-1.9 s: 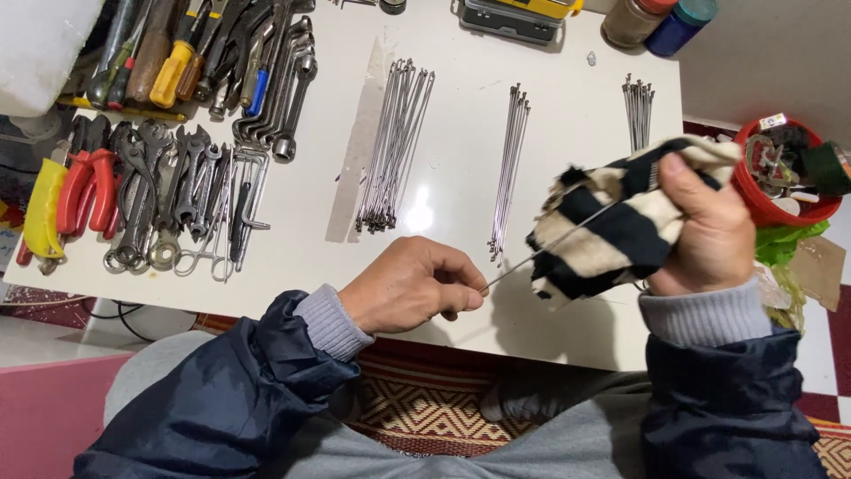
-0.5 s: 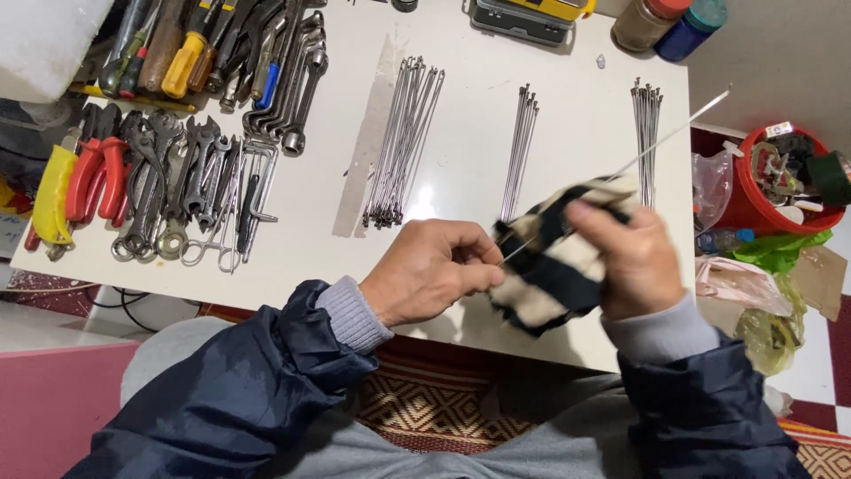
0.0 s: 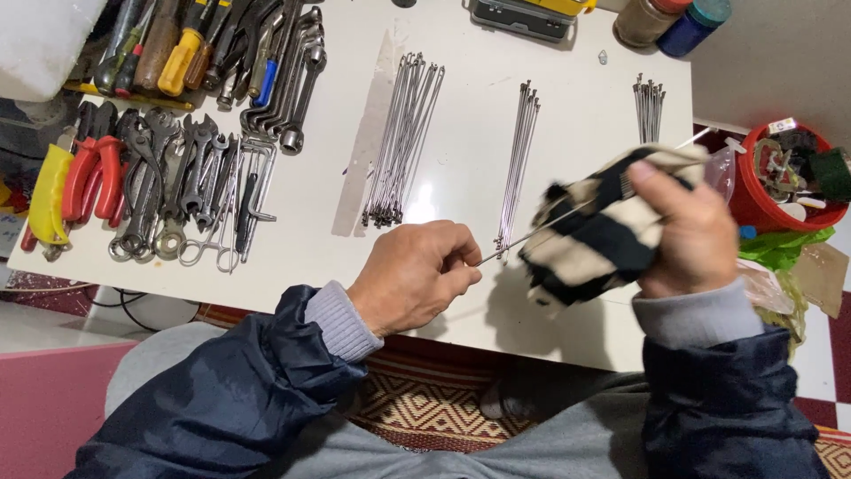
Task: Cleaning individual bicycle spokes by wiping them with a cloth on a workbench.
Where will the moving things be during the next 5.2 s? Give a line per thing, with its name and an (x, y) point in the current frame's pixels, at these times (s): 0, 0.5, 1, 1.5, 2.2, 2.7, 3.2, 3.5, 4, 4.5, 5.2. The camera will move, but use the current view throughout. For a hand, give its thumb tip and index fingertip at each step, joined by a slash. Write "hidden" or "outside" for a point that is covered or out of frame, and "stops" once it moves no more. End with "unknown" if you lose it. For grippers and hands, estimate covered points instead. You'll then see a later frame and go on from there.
black and cream striped cloth: (601, 226) (574, 239) (568, 243) (611, 225) (613, 224) (628, 219) (612, 222) (611, 217) (540, 257) (580, 235) (561, 267)
steel bicycle spoke: (588, 200) (594, 193) (597, 190) (604, 204) (595, 210) (572, 211) (587, 209) (595, 204) (592, 183) (595, 206) (418, 131)
left hand: (477, 271)/(471, 270) (488, 275)/(490, 274) (487, 284)/(488, 287) (489, 279)/(493, 281) (473, 282)/(481, 290) (445, 272)/(448, 272) (470, 277)/(478, 278) (470, 276)/(486, 280) (483, 271)/(499, 277) (482, 280)/(494, 286) (406, 194)/(403, 201)
right hand: (628, 173)/(631, 163) (605, 185)/(608, 171) (594, 195)/(593, 183) (645, 175)/(655, 158) (653, 171)/(661, 160) (675, 158)/(674, 159) (667, 166)/(669, 153) (673, 158)/(655, 160) (553, 199)/(557, 192) (611, 174)/(614, 163) (558, 231)/(551, 222)

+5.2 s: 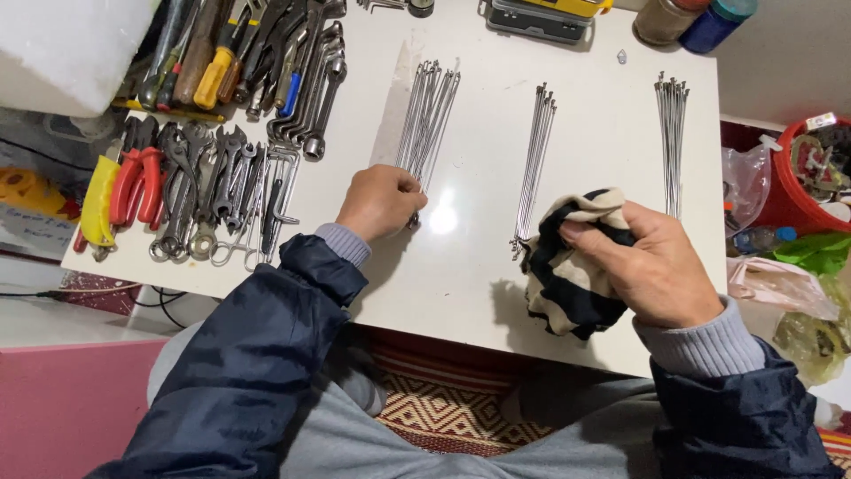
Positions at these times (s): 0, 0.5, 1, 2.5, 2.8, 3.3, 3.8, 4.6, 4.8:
black and cream striped cloth: (574, 266) (632, 259) (678, 248) (662, 249) (581, 282) (666, 229) (608, 241) (675, 225) (642, 237)
steel bicycle spoke: hidden hidden hidden (552, 146) (618, 185) (659, 222) (655, 185) (658, 221) (647, 208)
left hand: (422, 197)/(419, 204) (411, 194)/(410, 202) (497, 221)/(475, 225) (531, 220)/(532, 226) (555, 255)/(559, 250) (541, 301)/(545, 301) (540, 270)/(551, 270) (533, 298)/(541, 307) (536, 284)/(539, 287)
right hand: (571, 230)/(564, 221) (641, 220)/(642, 200) (705, 198)/(704, 187) (699, 194)/(691, 188) (583, 212)/(578, 212) (709, 176)/(714, 162) (637, 193)/(636, 173) (727, 171)/(750, 171) (673, 188)/(673, 171)

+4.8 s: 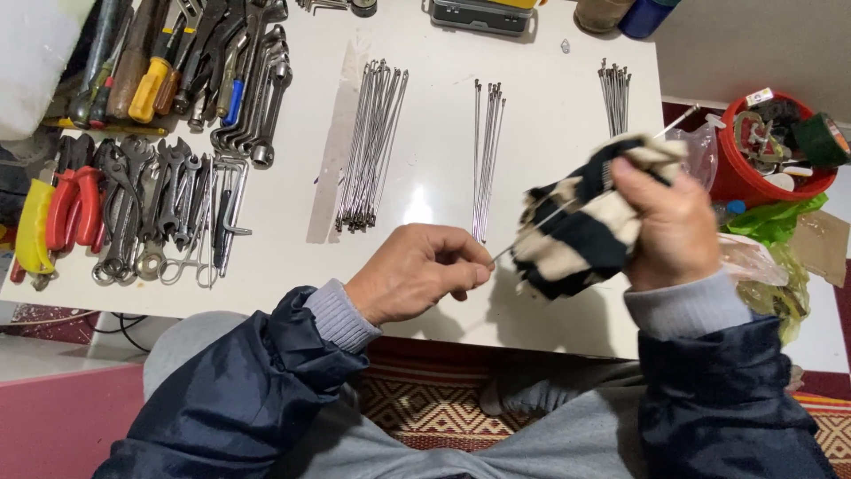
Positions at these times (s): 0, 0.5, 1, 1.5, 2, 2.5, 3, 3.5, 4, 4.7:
black and cream striped cloth: (588, 220) (550, 239) (616, 204) (530, 251) (598, 201) (528, 248) (604, 201) (529, 247) (613, 199) (575, 215)
steel bicycle spoke: (585, 190) (594, 162) (592, 199) (583, 160) (584, 196) (584, 151) (583, 202) (577, 159) (591, 197) (576, 184)
left hand: (487, 274)/(491, 277) (494, 267)/(499, 259) (489, 283)/(487, 282) (491, 264)/(482, 259) (488, 286)/(488, 282) (487, 256)/(491, 246) (489, 289)/(493, 289) (481, 260)/(478, 263) (486, 283)/(494, 283) (476, 275)/(475, 263)
right hand: (610, 170)/(610, 153) (550, 196)/(560, 173) (654, 148)/(670, 139) (532, 212)/(531, 197) (632, 149)/(641, 138) (514, 215)/(519, 196) (637, 149)/(644, 139) (530, 206)/(527, 197) (658, 130)/(660, 116) (591, 154)/(595, 141)

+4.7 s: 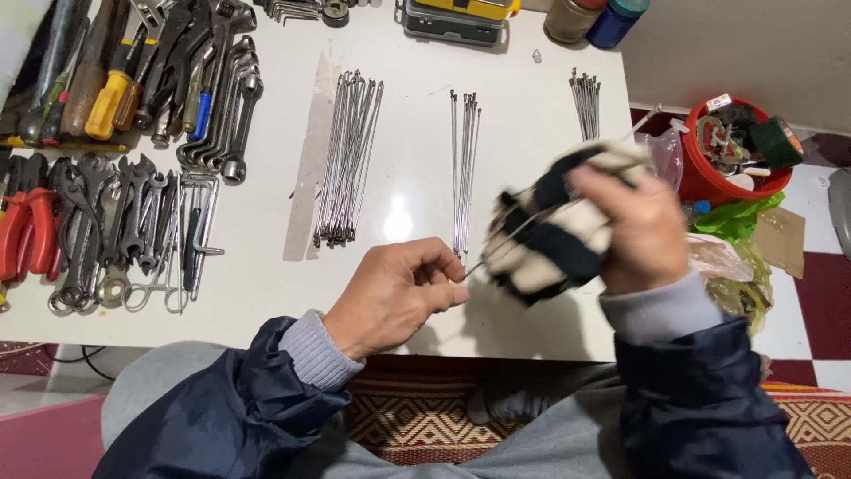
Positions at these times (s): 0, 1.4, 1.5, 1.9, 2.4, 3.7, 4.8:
black and cream striped cloth: (556, 229) (557, 237) (519, 262) (521, 232) (527, 208) (549, 237) (518, 261)
steel bicycle spoke: (556, 198) (559, 201) (566, 186) (497, 244) (496, 239) (548, 216) (540, 203)
left hand: (460, 292)/(459, 280) (457, 286)/(465, 293) (454, 274)/(465, 273) (453, 230)/(467, 263) (472, 315)/(477, 309) (461, 301)/(479, 295) (468, 300)/(466, 284)
right hand: (569, 169)/(572, 155) (577, 192)/(574, 170) (504, 234)/(509, 211) (517, 233)/(515, 234) (527, 211)/(518, 204) (578, 184)/(580, 167) (511, 212)/(514, 190)

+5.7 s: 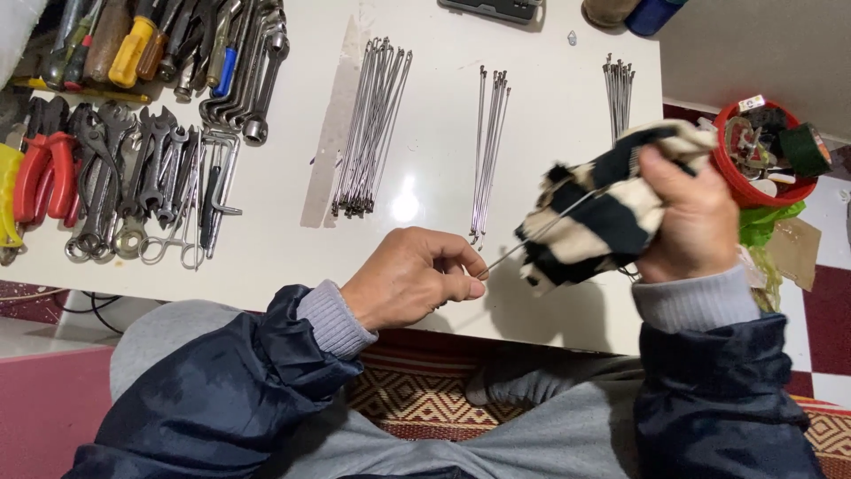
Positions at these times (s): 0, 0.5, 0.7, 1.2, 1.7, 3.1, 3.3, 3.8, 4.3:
black and cream striped cloth: (601, 209) (556, 229) (608, 200) (547, 236) (585, 212) (516, 266) (512, 263) (549, 247) (568, 242)
steel bicycle spoke: (585, 200) (572, 191) (585, 202) (573, 179) (569, 210) (389, 131) (387, 132) hidden hidden
left hand: (485, 292)/(483, 282) (484, 285)/(483, 269) (482, 300)/(479, 284) (490, 275)/(486, 261) (492, 294)/(502, 290) (373, 177)/(364, 173) (369, 177)/(362, 172) (447, 200)/(432, 202) (472, 199)/(458, 209)
right hand: (639, 157)/(646, 139) (566, 175)/(576, 157) (644, 145)/(654, 132) (546, 183)/(552, 167) (611, 167)/(616, 147) (522, 299)/(518, 239) (523, 301)/(512, 254) (576, 254)/(549, 230) (598, 253)/(568, 220)

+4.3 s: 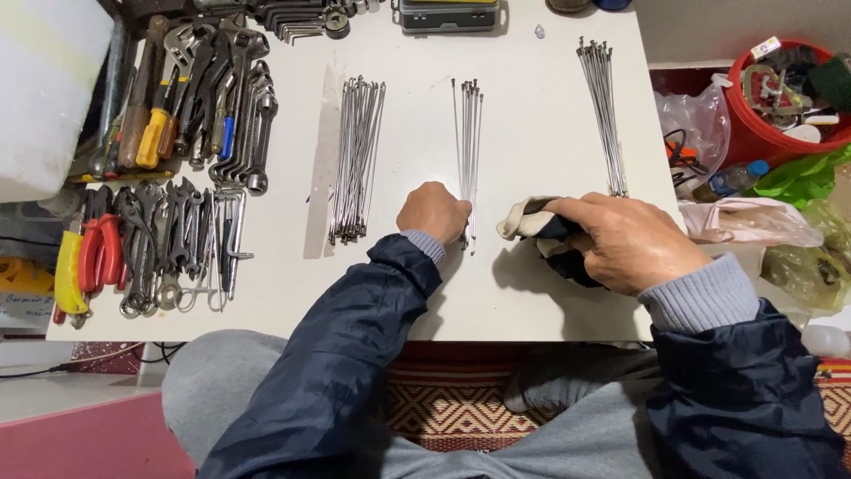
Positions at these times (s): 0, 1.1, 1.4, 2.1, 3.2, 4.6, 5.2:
black and cream striped cloth: (551, 234) (533, 228) (479, 226) (492, 183) (528, 178) (442, 234) (502, 194)
steel bicycle spoke: (459, 160) (478, 133) (478, 133) (469, 193) (503, 185) (483, 152) (500, 175)
left hand: (460, 207)/(449, 219) (477, 215)/(476, 213) (457, 221)/(465, 217) (394, 293)/(416, 284) (417, 282)/(425, 280) (425, 260)/(442, 255) (434, 269)/(446, 258)
right hand: (581, 240)/(547, 212) (549, 213)/(528, 178) (470, 197)/(469, 175) (508, 103)/(510, 113) (560, 126)/(553, 106) (420, 195)/(436, 178) (509, 140)/(516, 128)

